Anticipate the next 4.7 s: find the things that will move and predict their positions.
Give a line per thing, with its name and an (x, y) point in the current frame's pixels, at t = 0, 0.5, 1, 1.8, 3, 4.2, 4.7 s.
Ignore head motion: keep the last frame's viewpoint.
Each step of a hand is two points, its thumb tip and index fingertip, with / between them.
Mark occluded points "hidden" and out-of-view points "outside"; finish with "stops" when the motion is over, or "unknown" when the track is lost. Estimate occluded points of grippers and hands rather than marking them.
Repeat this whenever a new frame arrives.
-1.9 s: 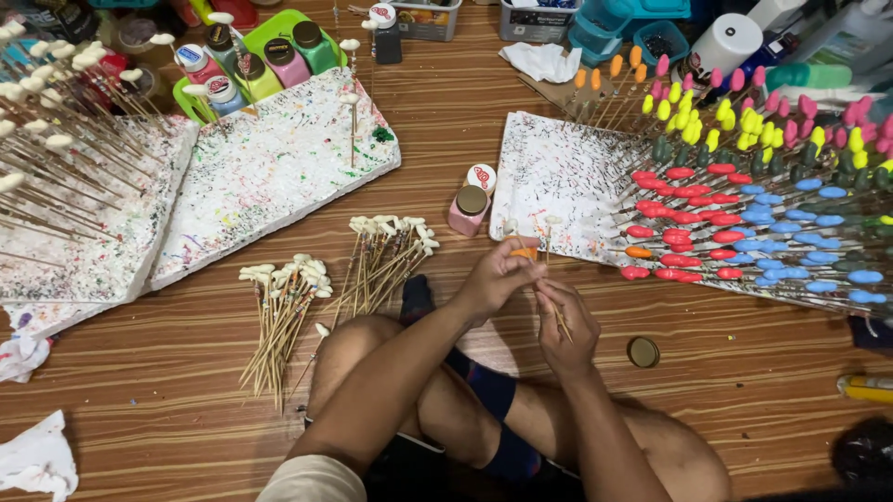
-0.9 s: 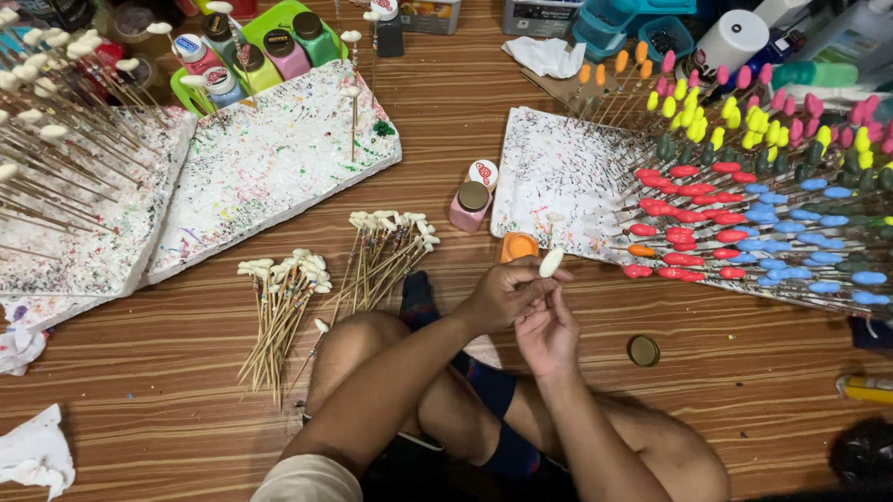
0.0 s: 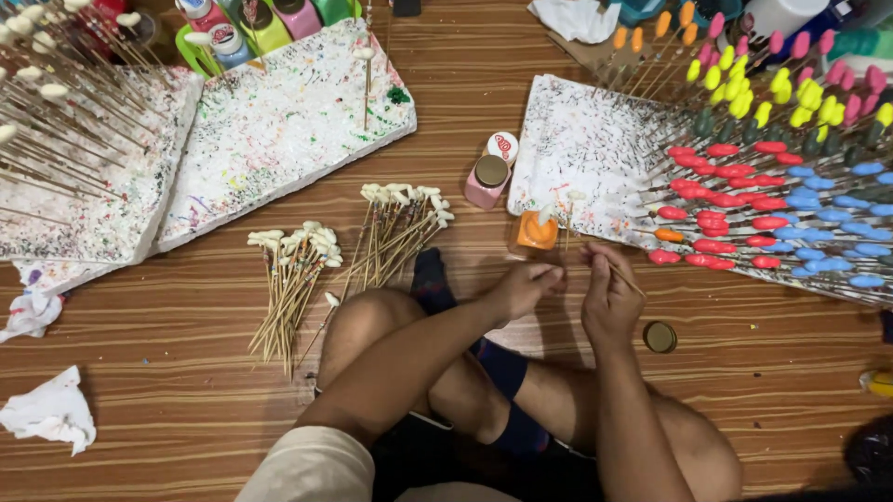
wooden skewer with oval tip, white then orange: (593, 257) (575, 266) (567, 267) stops
left hand: (559, 274)/(565, 274) (551, 276)/(552, 277) (552, 275)/(554, 275) (546, 259)/(549, 266) (550, 260)/(556, 259) (529, 249)/(526, 216) (529, 251)/(525, 220)
right hand: (600, 257)/(589, 245) (574, 259)/(563, 254) (567, 255)/(558, 253) (571, 261)/(561, 257) (556, 272)/(558, 244) (565, 264)/(562, 246) (558, 269)/(553, 250)

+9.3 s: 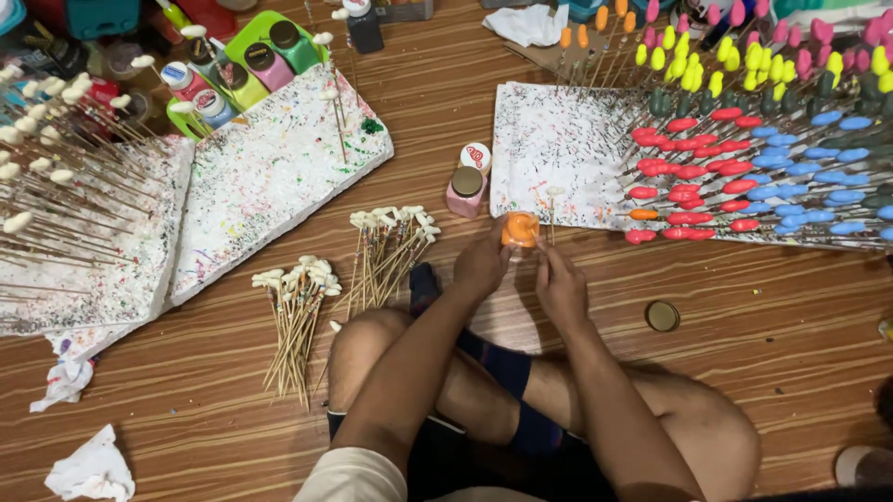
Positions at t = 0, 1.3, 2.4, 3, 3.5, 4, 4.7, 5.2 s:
left hand: (510, 247)/(504, 217) (508, 248)/(502, 218) (509, 249)/(502, 220) (506, 248)/(502, 218) (507, 248)/(496, 222) (536, 259)/(532, 233) (539, 254)/(535, 240) (534, 258)/(540, 246)
right hand: (545, 259)/(538, 245) (540, 264)/(535, 248) (544, 259)/(538, 243) (541, 260)/(532, 244) (544, 260)/(538, 237) (560, 258)/(558, 239) (538, 262)/(538, 247) (551, 268)/(561, 260)

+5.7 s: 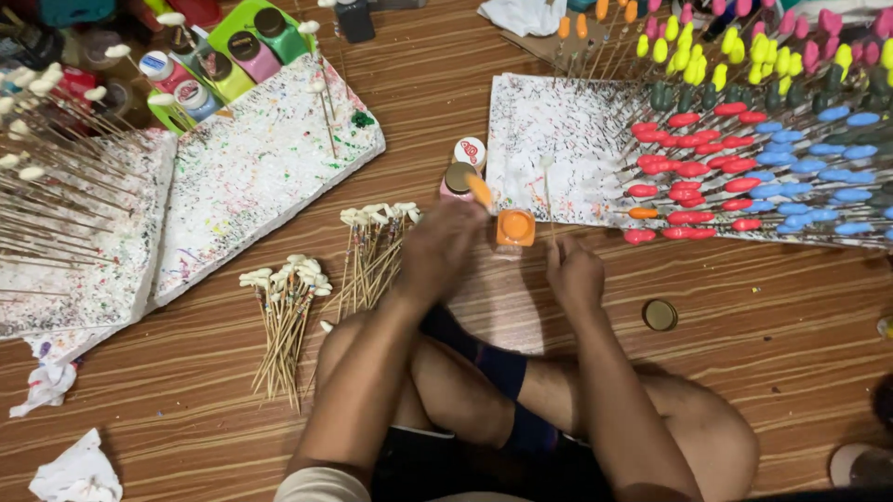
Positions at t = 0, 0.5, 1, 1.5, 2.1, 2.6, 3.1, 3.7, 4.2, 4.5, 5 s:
wooden skewer with oval tip, white then orange: (467, 216) (465, 199) (471, 201) (483, 212) (528, 252) (530, 252) (531, 254) (496, 221) (499, 226) (515, 243) (523, 253)
wooden skewer with white tip: (551, 223) (576, 248) (570, 248) (566, 246) (643, 251) (651, 255) (651, 252) (574, 244) (568, 245) (637, 242) (632, 246)
left hand: (480, 219)/(485, 211) (465, 204)/(470, 196) (469, 210)/(478, 201) (481, 219)/(492, 210) (527, 255)/(541, 254) (527, 256)/(542, 255) (527, 255)/(541, 258) (496, 222)/(505, 215) (501, 227)/(513, 224) (519, 245)/(534, 245) (528, 255)/(541, 257)
right hand: (554, 247)/(556, 246) (554, 240)/(540, 246) (547, 240)/(540, 236) (541, 241)/(535, 239) (631, 244)/(614, 241) (621, 247)/(607, 245) (625, 242)/(610, 238) (551, 238)/(543, 236) (541, 237)/(535, 233) (621, 231)/(606, 226) (620, 242)/(604, 240)

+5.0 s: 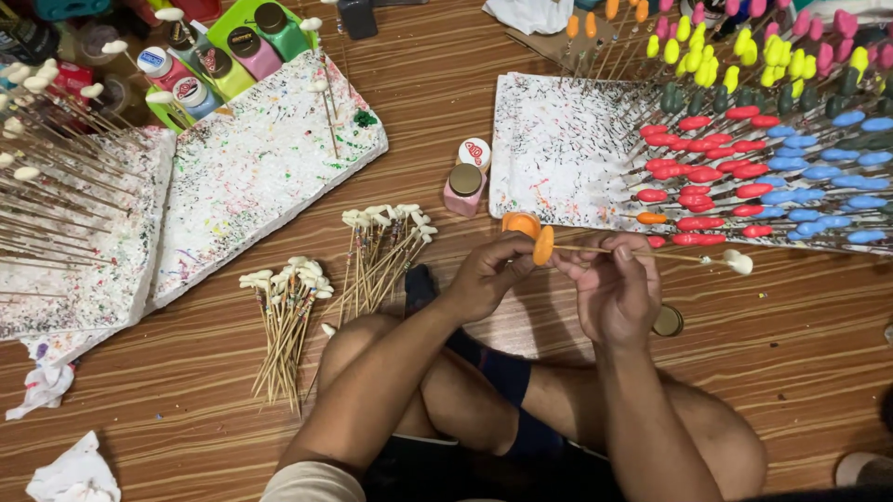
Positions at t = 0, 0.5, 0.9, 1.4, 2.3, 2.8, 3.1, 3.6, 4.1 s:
wooden skewer with oval tip, white then orange: (529, 258) (530, 256) (513, 224) (472, 200) (488, 197) (534, 78) (544, 8) (551, 5) (545, 11)
wooden skewer with white tip: (643, 254) (644, 252) (672, 245) (560, 249) (551, 245) stops
left hand: (534, 260)/(547, 262) (539, 261)/(550, 265) (511, 230)/(526, 227) (482, 214)/(491, 194) (488, 212)/(490, 200) (533, 132)/(532, 125) (542, 74)/(543, 69) (548, 57)/(550, 49) (542, 62)/(546, 55)
right hand: (627, 247)/(611, 245) (626, 246)/(612, 242) (612, 228)/(599, 230) (552, 258)/(557, 264) (581, 231)/(579, 247) (563, 171)/(569, 162) (554, 159)/(574, 159) stops

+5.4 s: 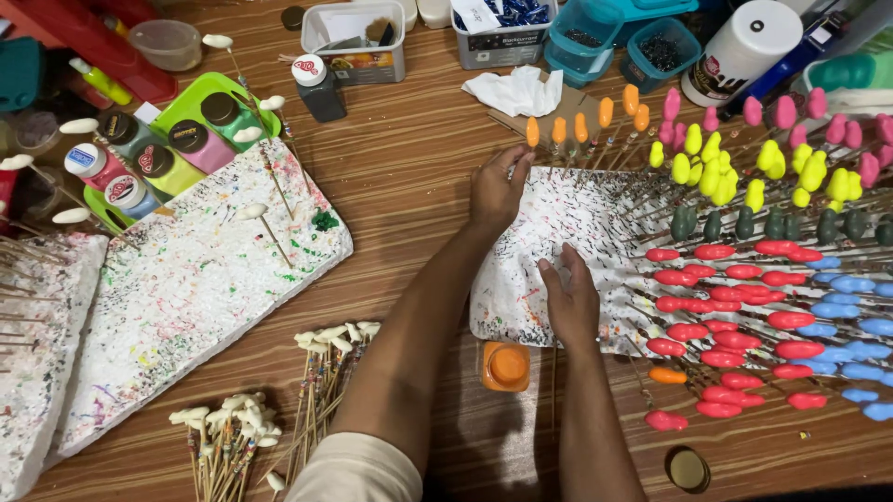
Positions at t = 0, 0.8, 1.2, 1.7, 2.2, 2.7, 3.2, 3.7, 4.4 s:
wooden skewer with oval tip, white then orange: (527, 155) (479, 328) stops
left hand: (529, 159)/(531, 151) (471, 330)/(477, 316) outside (528, 491)/(505, 470) (335, 324)/(334, 320) (348, 323)/(342, 318) (355, 323)/(339, 317) (355, 323)/(345, 320) (336, 318)/(331, 308)
right hand: (542, 263)/(565, 250) (574, 339)/(580, 317) (531, 403)/(519, 391) (532, 392)/(527, 382) (566, 374)/(556, 365) (551, 372)/(543, 367) (550, 381)/(541, 372) stops

